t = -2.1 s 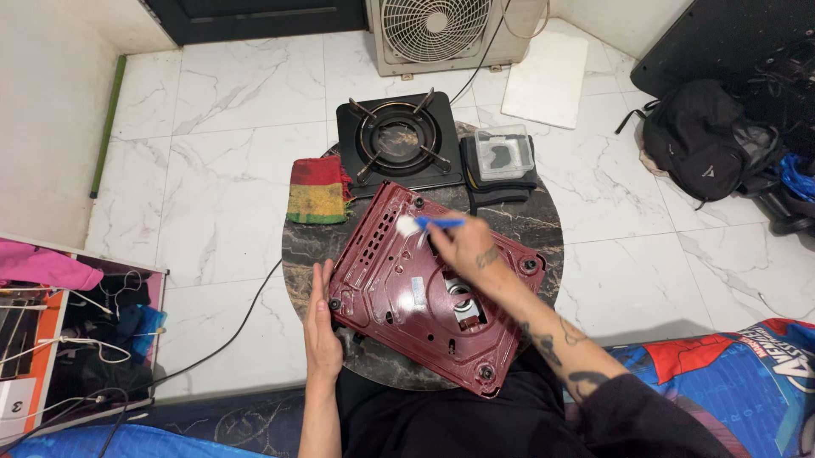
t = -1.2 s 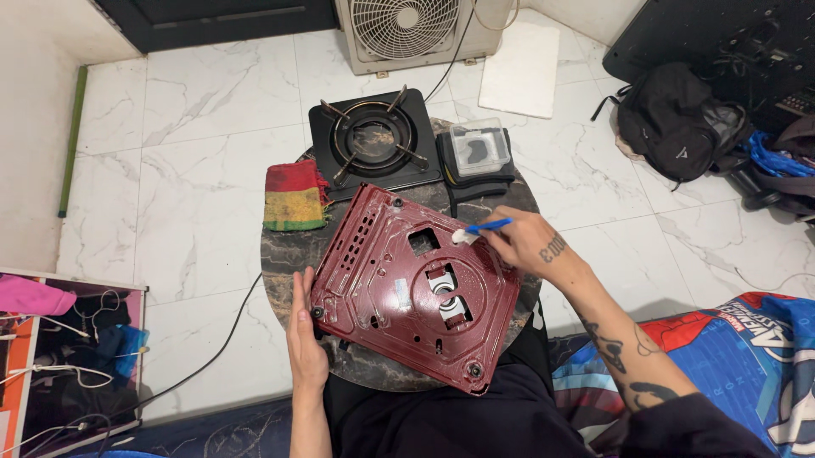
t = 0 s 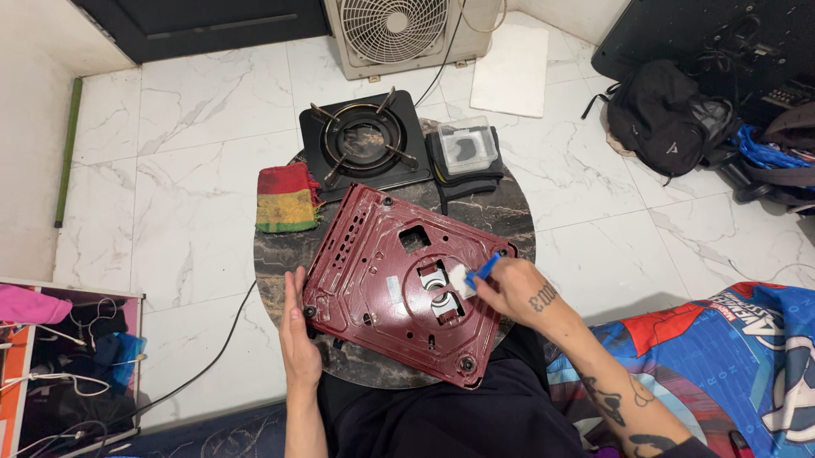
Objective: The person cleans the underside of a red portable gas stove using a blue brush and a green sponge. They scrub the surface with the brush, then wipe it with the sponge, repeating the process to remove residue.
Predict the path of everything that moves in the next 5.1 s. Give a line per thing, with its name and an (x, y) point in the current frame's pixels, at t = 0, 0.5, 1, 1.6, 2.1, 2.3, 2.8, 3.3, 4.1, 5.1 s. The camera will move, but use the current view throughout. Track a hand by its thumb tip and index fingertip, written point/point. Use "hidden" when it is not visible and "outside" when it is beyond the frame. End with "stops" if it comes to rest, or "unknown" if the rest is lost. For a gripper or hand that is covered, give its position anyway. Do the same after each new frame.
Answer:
blue brush with white bristles: (476, 275) (476, 272) (436, 247) (446, 228) (430, 289) (434, 302) (445, 317) (429, 305) (426, 289) (435, 304)
right hand: (474, 281)/(484, 279) (476, 279)/(492, 278) (433, 248)/(445, 254) (441, 231)/(439, 233) (427, 296)/(431, 293) (431, 311)/(439, 310) (441, 326)/(452, 328) (430, 309)/(437, 313) (422, 297)/(433, 301) (438, 309)/(450, 312)

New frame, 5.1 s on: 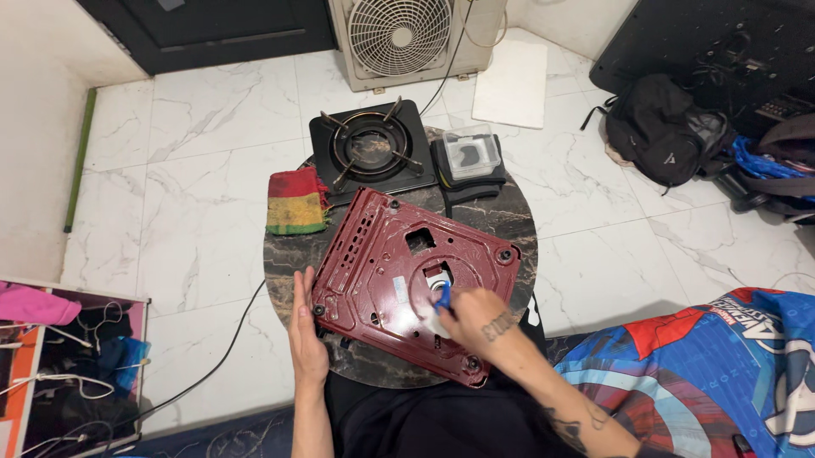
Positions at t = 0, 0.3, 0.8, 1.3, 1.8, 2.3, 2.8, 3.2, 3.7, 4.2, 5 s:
blue brush with white bristles: (441, 304) (483, 263) (485, 285) (494, 298) (473, 337) (480, 324) (505, 271) (473, 236) (470, 238) (504, 268) (533, 281)
right hand: (443, 309)/(455, 312) (479, 265)/(478, 259) (483, 291)/(486, 294) (489, 302)/(501, 311) (476, 341)/(469, 339) (485, 324)/(481, 321) (508, 273)/(507, 268) (465, 241)/(469, 242) (468, 244)/(476, 245) (498, 275)/(514, 282) (531, 288)/(533, 285)

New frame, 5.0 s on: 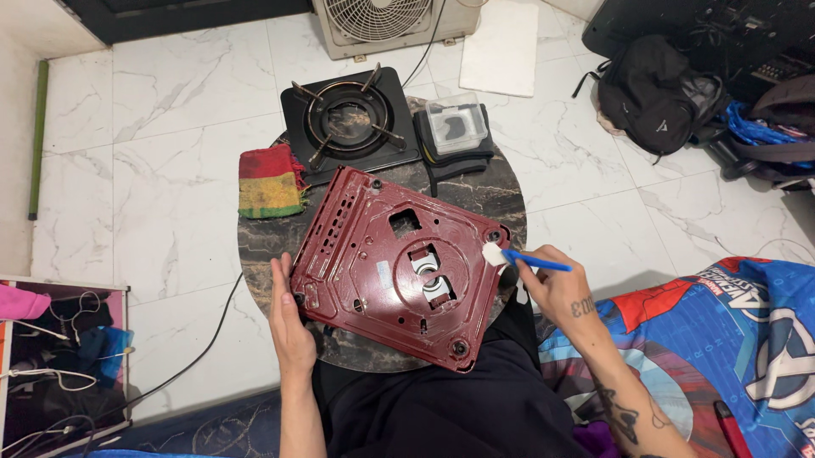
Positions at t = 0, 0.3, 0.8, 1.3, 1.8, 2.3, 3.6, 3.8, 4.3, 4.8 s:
blue brush with white bristles: (523, 260) (515, 284) (491, 255) (523, 210) (436, 194) (401, 197) (372, 210) (368, 218) (383, 225) (374, 255)
right hand: (521, 268)/(524, 264) (510, 290)/(509, 285) (490, 260)/(492, 255) (517, 217)/(521, 215) (432, 202)/(432, 202) (398, 203)/(399, 199) (373, 215)/(381, 214) (369, 225)/(375, 223) (384, 235)/(387, 234) (375, 257)/(372, 255)

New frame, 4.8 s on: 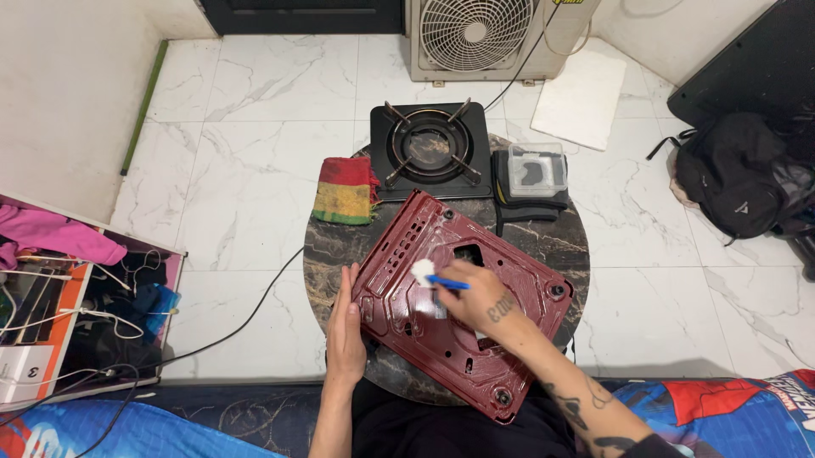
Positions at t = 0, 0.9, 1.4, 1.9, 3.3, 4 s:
blue brush with white bristles: (438, 279) (433, 272) (412, 282) (413, 284) (419, 297) (437, 327)
right hand: (439, 281)/(436, 278) (431, 281)/(432, 273) (412, 287)/(412, 287) (411, 291)/(409, 289) (419, 301)/(418, 298) (439, 334)/(432, 325)

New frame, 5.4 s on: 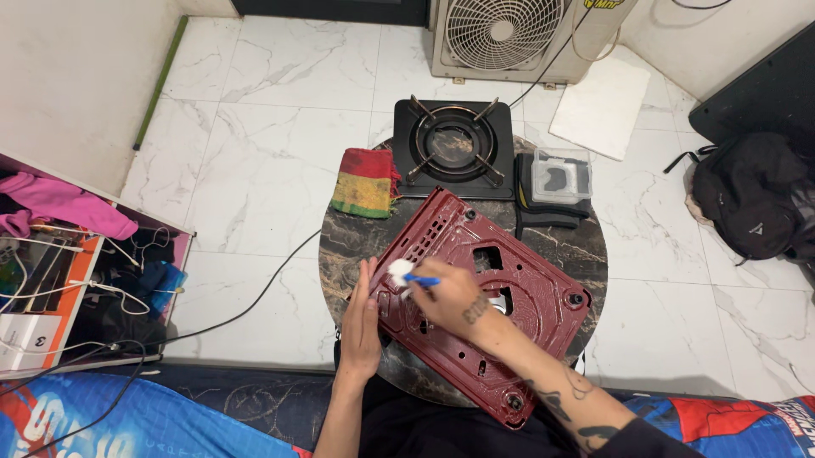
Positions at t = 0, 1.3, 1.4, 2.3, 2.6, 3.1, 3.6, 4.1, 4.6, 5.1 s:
blue brush with white bristles: (414, 277) (450, 218) (436, 235) (440, 182) (433, 190) (429, 195) (406, 227) (388, 257) (393, 264) (396, 287)
right hand: (412, 284)/(413, 282) (448, 224)/(450, 223) (440, 242)/(441, 243) (442, 191)/(452, 188) (437, 195)/(436, 196) (429, 203)/(429, 198) (407, 233)/(407, 229) (390, 266)/(391, 264) (394, 273)/(394, 269) (397, 294)/(404, 297)

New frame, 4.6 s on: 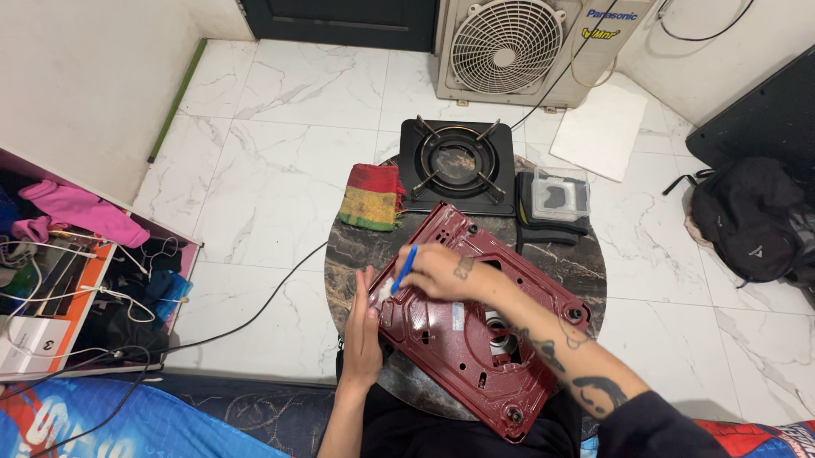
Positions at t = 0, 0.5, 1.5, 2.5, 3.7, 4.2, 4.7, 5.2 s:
red portable gas stove body: (476, 318) (477, 317) (477, 321) (478, 323) (478, 323) (474, 317) (469, 315) (463, 300)
blue brush with white bristles: (399, 276) (401, 299) (408, 314) (444, 360) (484, 356) (476, 336) (548, 340) (578, 304)
left hand: (368, 305)/(357, 268) (367, 305)/(357, 266) (366, 306)/(358, 268) (393, 336)/(364, 274) (396, 320)/(401, 281) (394, 273)/(381, 241) (408, 241)/(410, 225) (383, 253)/(385, 237)
right hand: (400, 285)/(400, 281) (402, 306)/(409, 309) (411, 322)/(409, 319) (444, 369)/(446, 365) (475, 359)/(483, 359) (473, 337)/(479, 331) (535, 335)/(540, 328) (567, 300)/(574, 294)

